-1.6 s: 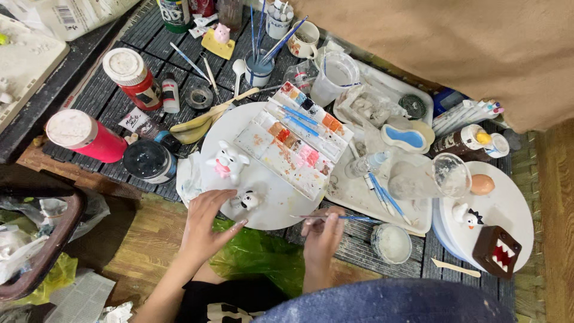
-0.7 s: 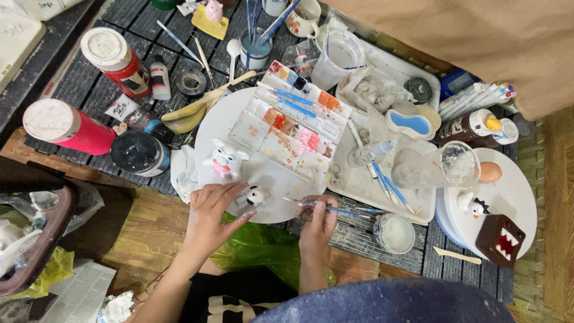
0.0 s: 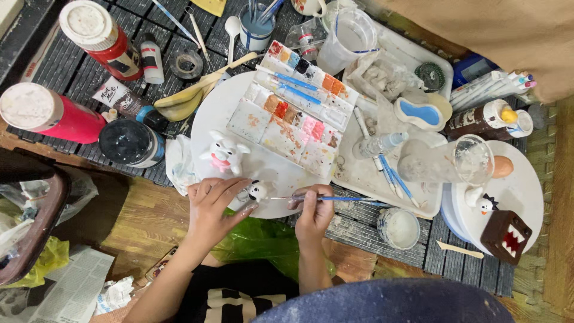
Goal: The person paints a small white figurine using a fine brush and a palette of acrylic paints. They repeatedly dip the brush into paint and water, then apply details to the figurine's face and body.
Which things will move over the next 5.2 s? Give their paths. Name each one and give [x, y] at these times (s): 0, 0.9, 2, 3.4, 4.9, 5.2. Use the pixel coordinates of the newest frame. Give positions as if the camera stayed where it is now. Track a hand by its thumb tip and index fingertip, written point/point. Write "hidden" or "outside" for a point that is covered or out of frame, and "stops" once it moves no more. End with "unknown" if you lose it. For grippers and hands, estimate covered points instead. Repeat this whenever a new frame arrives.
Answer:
fine blue-handled paintbrush: [323, 198] [322, 201] [320, 212] [317, 225] [324, 209] [325, 210]
left hand: [253, 206]/[248, 181] [253, 205]/[248, 183] [254, 208]/[249, 188] [257, 211]/[252, 196] stops
right hand: [310, 191]/[308, 192] [309, 196]/[307, 197] [305, 206]/[305, 203] [302, 218]/[303, 211] [309, 202]/[306, 202] [309, 203]/[307, 202]

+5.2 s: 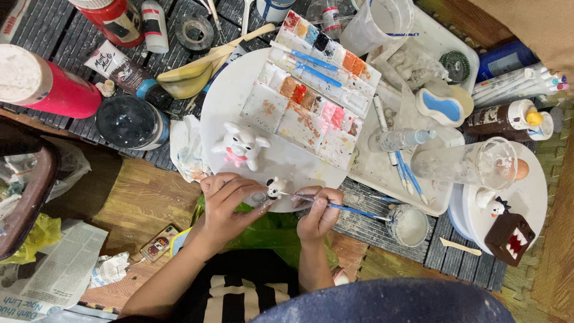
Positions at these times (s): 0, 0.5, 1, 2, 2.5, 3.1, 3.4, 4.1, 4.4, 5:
fine blue-handled paintbrush: [337, 206] [359, 202] [361, 204] [329, 186] [329, 174] [330, 173] [330, 174] [335, 176] [331, 175] [383, 205]
left hand: [266, 202]/[264, 188] [266, 204]/[264, 190] [267, 203]/[264, 189] [266, 201]/[263, 189] [266, 201]/[263, 190] [266, 200]/[263, 189] [266, 200]/[262, 189] [266, 201]/[263, 188] [265, 200]/[263, 188] [256, 198]/[251, 182]
right hand: [321, 198]/[318, 197] [358, 199]/[354, 193] [364, 202]/[356, 197] [313, 184]/[309, 182] [309, 174]/[304, 175] [310, 173]/[304, 175] [311, 174]/[303, 175] [322, 174]/[314, 177] [313, 174]/[306, 176] [387, 202]/[379, 200]

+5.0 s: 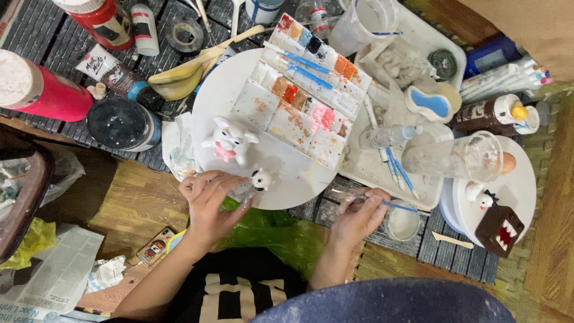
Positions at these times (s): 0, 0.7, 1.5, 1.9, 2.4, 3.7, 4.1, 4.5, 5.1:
fine blue-handled paintbrush: [375, 200] [383, 212] [361, 210] [359, 208] [347, 210] [361, 209] [376, 204] [371, 198] [354, 197]
left hand: [249, 197]/[243, 181] [230, 197]/[233, 191] [258, 192]/[258, 160] [250, 194]/[236, 159] [253, 187]/[266, 185] [254, 197]/[222, 187] [246, 191]/[218, 187] stops
right hand: [378, 197]/[370, 196] [363, 203]/[365, 204] [349, 206]/[349, 205] [349, 204]/[349, 203] [337, 203]/[335, 204] [355, 198]/[356, 199] [364, 187]/[364, 185] [357, 180]/[357, 178] [343, 185]/[347, 181]

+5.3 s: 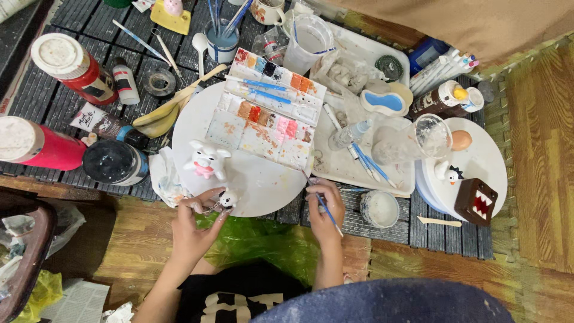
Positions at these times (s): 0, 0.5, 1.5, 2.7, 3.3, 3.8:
small black-and-white figurine keychain: [227, 198] [230, 202] [221, 210] [243, 206] [230, 202] [226, 199]
fine blue-handled paintbrush: [325, 205] [353, 202] [239, 10] hidden hidden hidden
left hand: [226, 210]/[200, 210] [230, 213]/[203, 211] [218, 222]/[193, 212] [237, 217]/[232, 197] [225, 216]/[208, 201] [226, 213]/[215, 192]
right hand: [312, 195]/[312, 189] [338, 187]/[336, 186] outside [290, 217]/[288, 213] [297, 221]/[297, 222] [296, 216]/[296, 218]

